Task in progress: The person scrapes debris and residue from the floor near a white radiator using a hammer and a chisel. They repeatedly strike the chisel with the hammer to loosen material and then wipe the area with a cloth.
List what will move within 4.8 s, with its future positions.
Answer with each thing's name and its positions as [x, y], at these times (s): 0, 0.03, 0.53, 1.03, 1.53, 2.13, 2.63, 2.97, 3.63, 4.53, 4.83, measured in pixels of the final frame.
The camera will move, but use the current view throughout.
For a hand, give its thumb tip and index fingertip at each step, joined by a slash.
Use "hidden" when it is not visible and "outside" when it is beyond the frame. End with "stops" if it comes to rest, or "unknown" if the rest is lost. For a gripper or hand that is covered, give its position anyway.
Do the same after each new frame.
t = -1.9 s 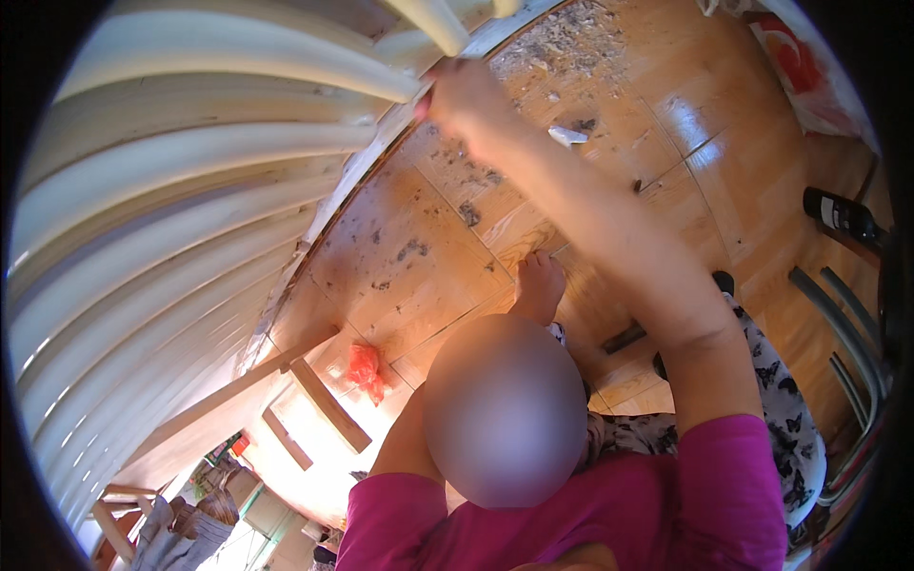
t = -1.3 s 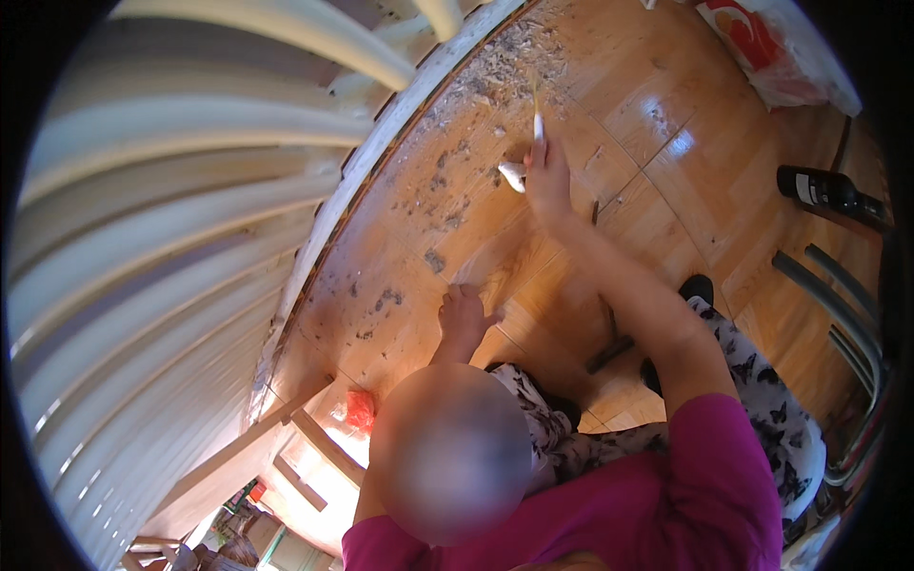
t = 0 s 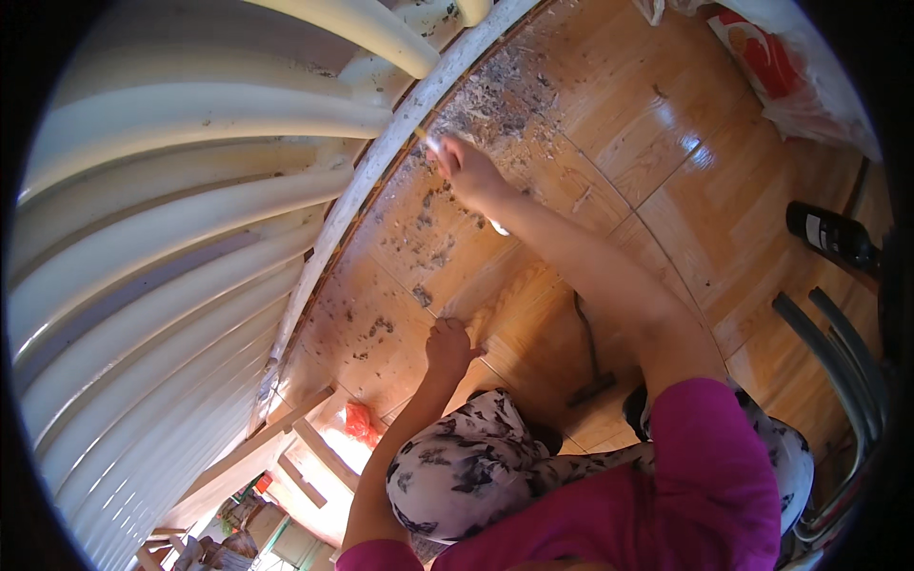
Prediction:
white and yellow toothbrush: [431, 143] [429, 156] [506, 106] [480, 94] [508, 52] [537, 12] [473, 117] [582, 20] outside [500, 88] [483, 93]
left hand: [481, 352]/[453, 328] [480, 352]/[452, 328] [480, 355]/[453, 331] [476, 356]/[448, 332] [475, 358]/[447, 334] [475, 358]/[448, 334] [476, 355]/[449, 332] [482, 349]/[455, 324] [489, 344]/[460, 317] [489, 341]/[458, 313] [492, 338]/[465, 310]
right hand: [449, 135]/[443, 142] [446, 147]/[442, 155] [523, 116]/[514, 114] [475, 114]/[472, 95] [557, 31]/[555, 22] [495, 51]/[496, 48] [470, 125]/[451, 124] [564, 38]/[559, 18] [565, 4]/[556, 3] [537, 93]/[519, 66] [558, 25]/[536, 18]

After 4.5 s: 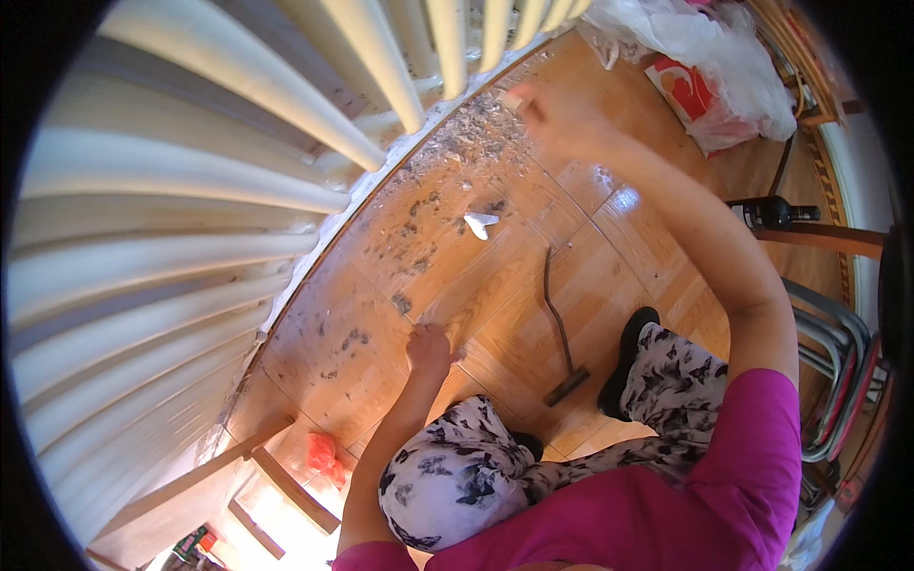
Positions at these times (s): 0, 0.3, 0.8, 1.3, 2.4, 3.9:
white and yellow toothbrush: [511, 103] [501, 103] [483, 105] [371, 227] [509, 328] [509, 328]
hammer with bent metal handle: [557, 320] [557, 320] [557, 320] [557, 320] [568, 160] [596, 61]
left hand: [460, 358]/[429, 332] [463, 355]/[435, 330] [463, 354]/[434, 329] [462, 350]/[437, 326] [481, 332]/[465, 328] [489, 373]/[479, 365]
right hand: [528, 115]/[514, 96] [543, 70]/[526, 65] [510, 114]/[490, 103] [406, 236]/[387, 226] [579, 184]/[573, 155] [591, 63]/[535, 43]

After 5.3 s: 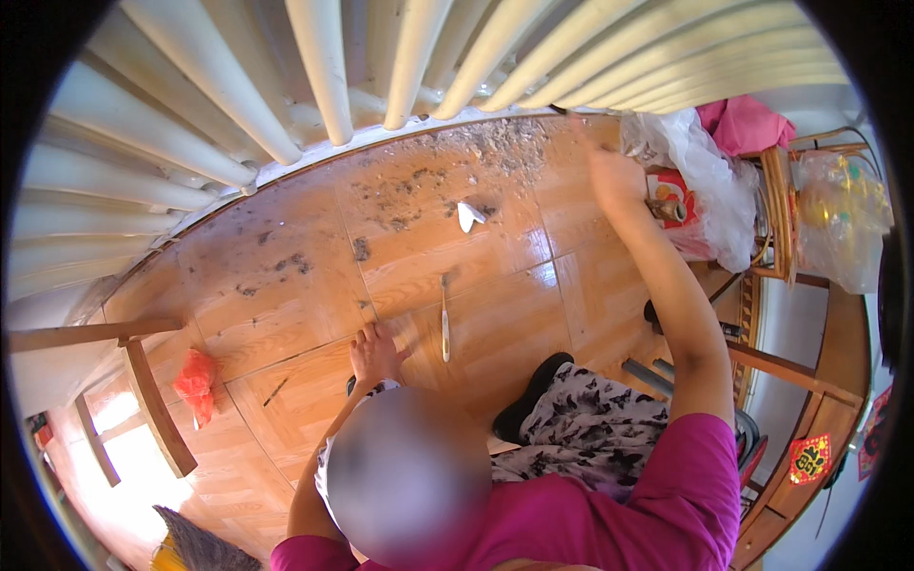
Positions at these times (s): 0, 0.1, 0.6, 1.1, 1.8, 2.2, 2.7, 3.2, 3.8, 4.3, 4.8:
hammer with bent metal handle: [594, 148] [602, 148] [540, 169] [535, 173] [501, 173] [568, 165] [575, 164] [524, 175] [534, 163] [565, 162] [575, 169]
right hand: [605, 162]/[575, 118] [611, 167]/[586, 119] [540, 184]/[543, 148] [526, 186]/[536, 168] [491, 192]/[503, 164] [562, 170]/[571, 158] [563, 166]/[580, 153] [512, 189]/[525, 169] [529, 173]/[544, 154] [548, 172]/[559, 154] [570, 174]/[576, 145]

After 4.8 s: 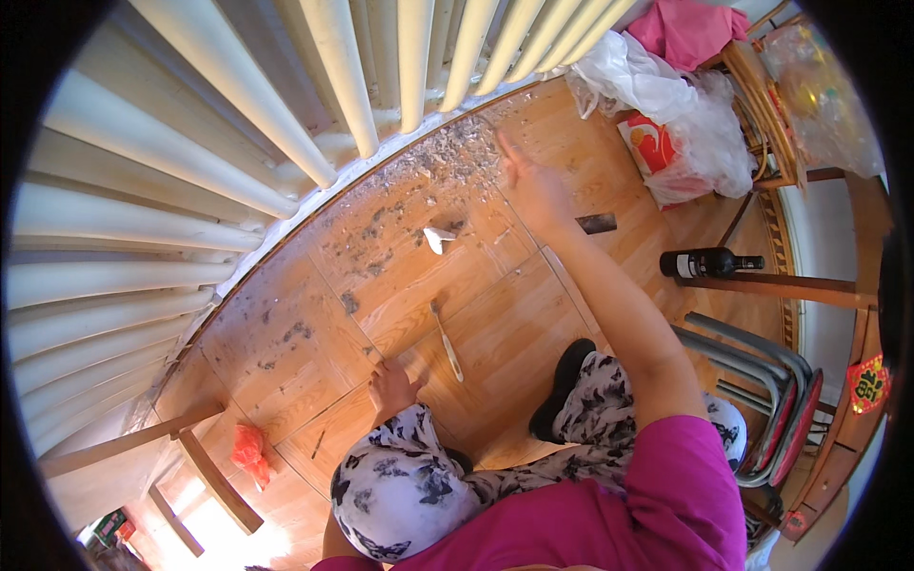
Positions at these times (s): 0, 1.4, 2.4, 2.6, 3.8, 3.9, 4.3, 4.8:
white and yellow toothbrush: [447, 343] [447, 343] [447, 343] [447, 343] [383, 364] [383, 366] [370, 363] [358, 363]
hammer with bent metal handle: [514, 157] [459, 170] [339, 261] [450, 275] [483, 326] stops
small white cloth wipe: [437, 238] [437, 238] [437, 238] [437, 238] [437, 238] [437, 238] [469, 170] hidden
left hand: [421, 381]/[390, 365] [428, 377]/[397, 365] [424, 371]/[402, 363] [387, 362]/[376, 362] [401, 380]/[394, 387] [400, 381]/[392, 389] [377, 374]/[370, 379] [365, 382]/[352, 381]
right hand: [516, 163]/[511, 130] [461, 191]/[455, 151] [360, 269]/[331, 253] [460, 278]/[461, 269] [475, 298]/[468, 290] [463, 265]/[455, 255] [472, 165]/[470, 156] [510, 96]/[514, 97]

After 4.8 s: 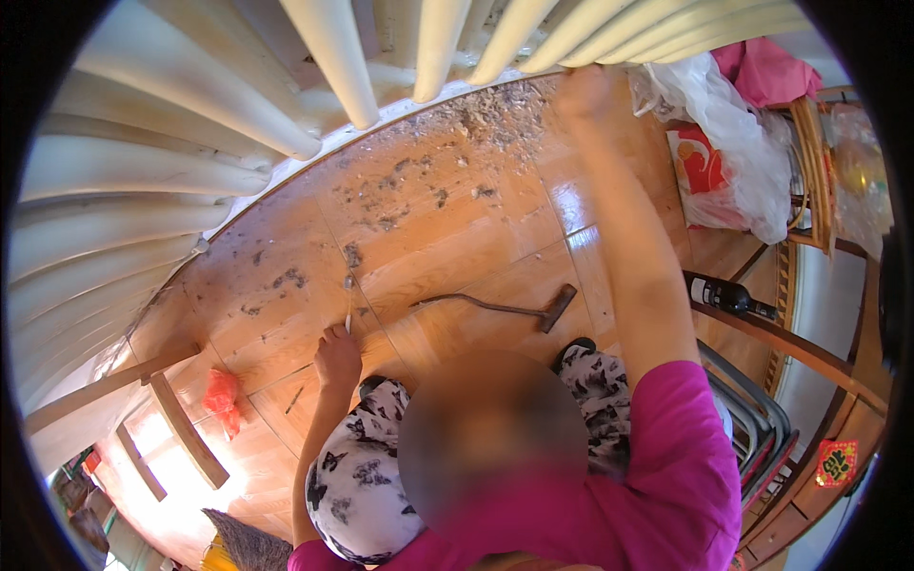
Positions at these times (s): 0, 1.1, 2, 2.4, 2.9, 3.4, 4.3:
small white cloth wipe: hidden [368, 116] [420, 91] [443, 82] hidden hidden hidden
left hand: [351, 339]/[338, 336] [348, 339]/[332, 336] [345, 340]/[329, 335] [341, 344]/[326, 338] [346, 343]/[331, 337] [348, 342]/[336, 334] [363, 330]/[356, 325]
right hand: [568, 70]/[571, 72] [385, 118]/[385, 110] [588, 57]/[586, 51] [474, 91]/[468, 84] [479, 72]/[479, 73] [522, 64]/[521, 64] [300, 159]/[305, 154]

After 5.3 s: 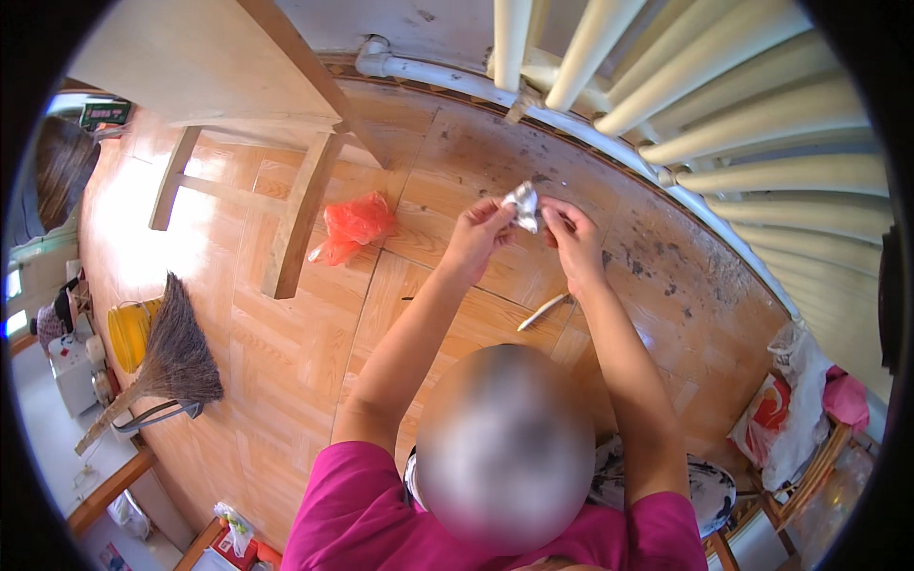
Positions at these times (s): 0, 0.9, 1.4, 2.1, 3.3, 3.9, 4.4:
small white cloth wipe: [523, 206] [524, 105] [473, 81] [411, 60] [433, 68] [461, 94] [618, 148]
left hand: [506, 201]/[509, 200] [506, 120]/[504, 104] [476, 93]/[481, 79] [413, 73]/[415, 55] [437, 84]/[430, 63] [483, 97]/[481, 80] [646, 156]/[645, 159]
right hand: [547, 209]/[541, 203] [577, 270]/[568, 263] [586, 281]/[578, 274] [588, 286]/[580, 279] [605, 291]/[598, 286] [597, 286]/[591, 278] [618, 300]/[612, 295]

